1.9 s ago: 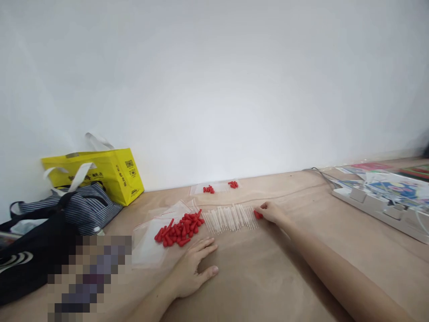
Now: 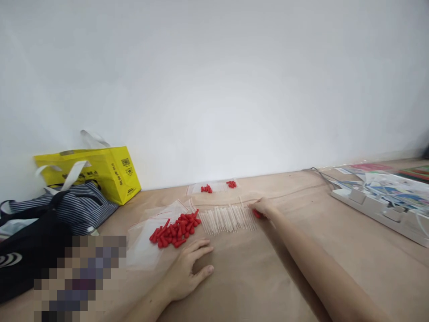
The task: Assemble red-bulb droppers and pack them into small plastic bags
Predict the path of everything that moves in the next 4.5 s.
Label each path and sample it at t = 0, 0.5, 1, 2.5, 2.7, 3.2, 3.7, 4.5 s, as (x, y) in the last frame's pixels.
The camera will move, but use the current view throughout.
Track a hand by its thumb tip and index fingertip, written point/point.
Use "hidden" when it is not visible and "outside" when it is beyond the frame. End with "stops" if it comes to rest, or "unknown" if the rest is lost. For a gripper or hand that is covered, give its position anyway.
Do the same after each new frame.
red rubber bulb: (257, 214) hidden hidden (236, 242) (237, 243) (238, 249) (237, 254) (242, 242)
clear glass dropper tube: hidden (243, 201) hidden (223, 244) (224, 245) (224, 253) (224, 256) (225, 249)
left hand: (212, 267)/(216, 250) (212, 260)/(217, 257) (211, 242)/(214, 233) (217, 248)/(223, 247) (218, 249)/(225, 249) (216, 256)/(224, 255) (215, 259)/(224, 259) (216, 252)/(220, 255)
right hand: (249, 207)/(254, 211) (241, 205)/(244, 201) unknown

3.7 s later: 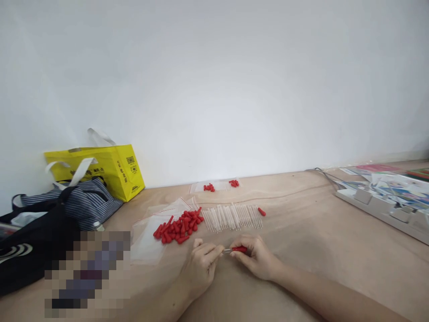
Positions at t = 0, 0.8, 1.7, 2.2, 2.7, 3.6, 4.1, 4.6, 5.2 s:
red rubber bulb: (239, 250) (245, 240) (257, 221) hidden hidden (262, 219) stops
red rubber bulb: (262, 212) (262, 212) (262, 212) (262, 212) (261, 211) (224, 252) (217, 245) (212, 243) (211, 237)
clear glass dropper tube: (227, 250) (228, 244) (242, 214) hidden hidden (262, 208) stops
left hand: (218, 254)/(226, 255) (218, 248)/(222, 250) (213, 245)/(212, 224) (212, 248)/(216, 241) (213, 249)/(216, 244) (222, 253)/(229, 249) (216, 247)/(225, 246) (213, 244)/(212, 243) (213, 239)/(218, 238)
right hand: (232, 254)/(231, 258) (237, 244)/(235, 244) (254, 221)/(251, 221) (263, 210)/(266, 217) (263, 209)/(267, 211) (230, 249)/(228, 248) (259, 215)/(262, 218) (256, 210)/(258, 216) (236, 244)/(236, 249)

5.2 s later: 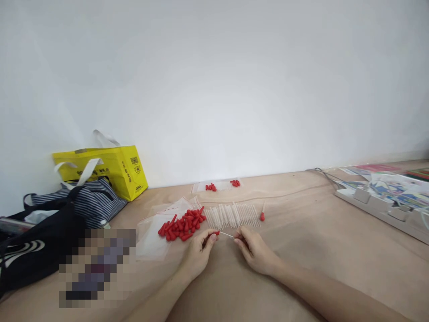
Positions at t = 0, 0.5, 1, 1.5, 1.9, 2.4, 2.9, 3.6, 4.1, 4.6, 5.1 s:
red rubber bulb: (262, 216) (262, 216) (262, 216) (262, 216) (262, 216) (262, 216) (262, 216) (262, 216) (259, 214) (260, 202) (260, 202)
red rubber bulb: (214, 233) (213, 236) (214, 241) (216, 244) (215, 245) (215, 242) (268, 202) (265, 203) (260, 200) (254, 196) (263, 201)
clear glass dropper tube: (263, 206) (263, 206) (263, 206) (263, 206) (263, 206) (263, 206) (263, 206) (260, 206) (259, 207) (268, 213) (268, 213)
clear glass dropper tube: (227, 234) (228, 237) (227, 239) (228, 243) (228, 243) (228, 241) (275, 208) hidden hidden (265, 197) (269, 209)
left hand: (216, 236)/(220, 236) (218, 237)/(221, 237) (218, 240)/(222, 242) (220, 243)/(223, 248) (221, 246)/(224, 248) (221, 245)/(224, 243) (216, 244)/(218, 233) (218, 247)/(220, 243) stops
right hand: (238, 241)/(238, 245) (237, 242)/(237, 248) (239, 241)/(235, 245) (239, 243)/(237, 250) (236, 243)/(236, 253) (233, 243)/(232, 250) (274, 208)/(274, 214) (268, 207)/(262, 204) (261, 207)/(257, 209) (267, 199)/(265, 200) (268, 208)/(269, 213)

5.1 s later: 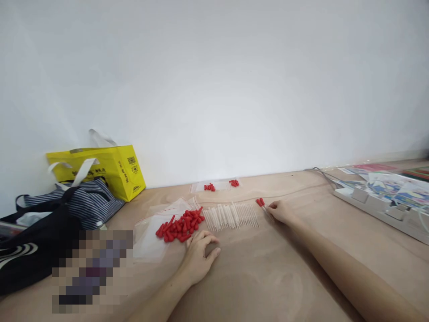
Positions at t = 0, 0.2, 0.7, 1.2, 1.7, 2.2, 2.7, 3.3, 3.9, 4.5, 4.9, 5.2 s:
red rubber bulb: hidden hidden hidden hidden (219, 253) (216, 245) (218, 247) (216, 251) (222, 261) (220, 255) (252, 200) (256, 202)
red rubber bulb: hidden hidden hidden (205, 217) (215, 238) stops
clear glass dropper tube: hidden hidden hidden (252, 204) (232, 242) (230, 245) (229, 246) (229, 250) (233, 257) (231, 251) (261, 207) hidden
left hand: (217, 250)/(220, 246) (215, 245)/(217, 244) (194, 216)/(194, 211) (204, 218)/(206, 218) (219, 256)/(224, 249) (219, 246)/(221, 248) (220, 246)/(224, 246) (222, 250)/(224, 254) (226, 259)/(228, 263) (224, 253)/(226, 258) (212, 242)/(213, 232) (213, 240)/(213, 239)
right hand: (267, 208)/(268, 213) (264, 208)/(264, 211) (253, 211)/(257, 216) (254, 208)/(255, 214) (242, 245)/(239, 248) (238, 247)/(234, 253) (237, 252)/(234, 257) (242, 254)/(234, 256) (242, 255)/(236, 261) (237, 253)/(233, 261) (264, 212)/(260, 213) (263, 210)/(263, 211)

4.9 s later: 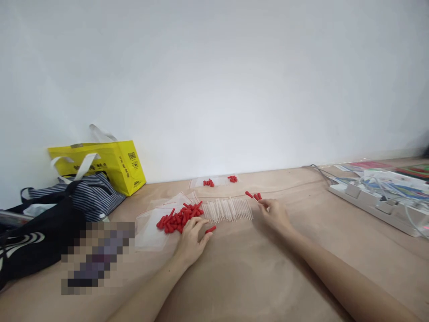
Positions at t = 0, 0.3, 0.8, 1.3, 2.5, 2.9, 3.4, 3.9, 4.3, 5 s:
red rubber bulb: (210, 230) (211, 229) (212, 233) (211, 233) (213, 234) (213, 239) (217, 244) (215, 241) (249, 194) (252, 197)
clear glass dropper tube: hidden hidden hidden (242, 206) (226, 235) (225, 239) (228, 242) (227, 238) (255, 200) hidden
left hand: (210, 233)/(211, 225) (211, 232)/(211, 231) (210, 237)/(215, 234) (215, 236)/(217, 237) (217, 236)/(222, 237) (218, 238)/(221, 243) (222, 244)/(223, 251) (222, 240)/(224, 245) (206, 231)/(207, 223) (191, 216)/(191, 212)
right hand: (260, 207)/(257, 207) (260, 205)/(259, 206) (252, 205)/(252, 207) (245, 210)/(244, 211) (234, 240)/(232, 246) (236, 241)/(232, 245) (235, 242)/(231, 246) (233, 241)/(228, 243) (255, 203)/(255, 203) (248, 208)/(250, 211)

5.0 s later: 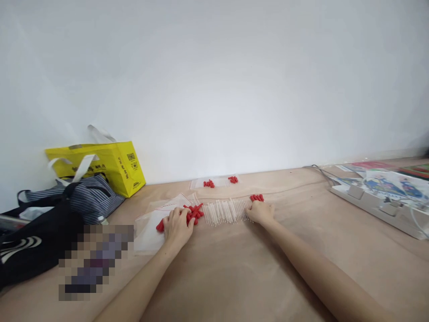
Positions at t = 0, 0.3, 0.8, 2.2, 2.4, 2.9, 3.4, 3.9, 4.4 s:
red rubber bulb: hidden hidden (212, 243) (215, 244) (217, 247) (219, 253) (214, 245) (255, 195) (257, 195)
clear glass dropper tube: hidden hidden (247, 216) (227, 242) (228, 244) (230, 248) (229, 241) (260, 204) hidden
left hand: (192, 218)/(191, 214) (185, 215)/(190, 211) (206, 246)/(222, 241) (221, 244)/(223, 245) (222, 247)/(225, 251) (225, 252)/(228, 259) (220, 244)/(225, 240) (191, 227)/(191, 220) (192, 222)/(191, 219)
right hand: (249, 209)/(251, 212) (249, 207)/(250, 211) (252, 219)/(250, 222) (238, 243)/(230, 246) (238, 245)/(233, 248) (236, 248)/(232, 254) (239, 239)/(233, 243) (261, 203)/(260, 206) (255, 205)/(255, 208)

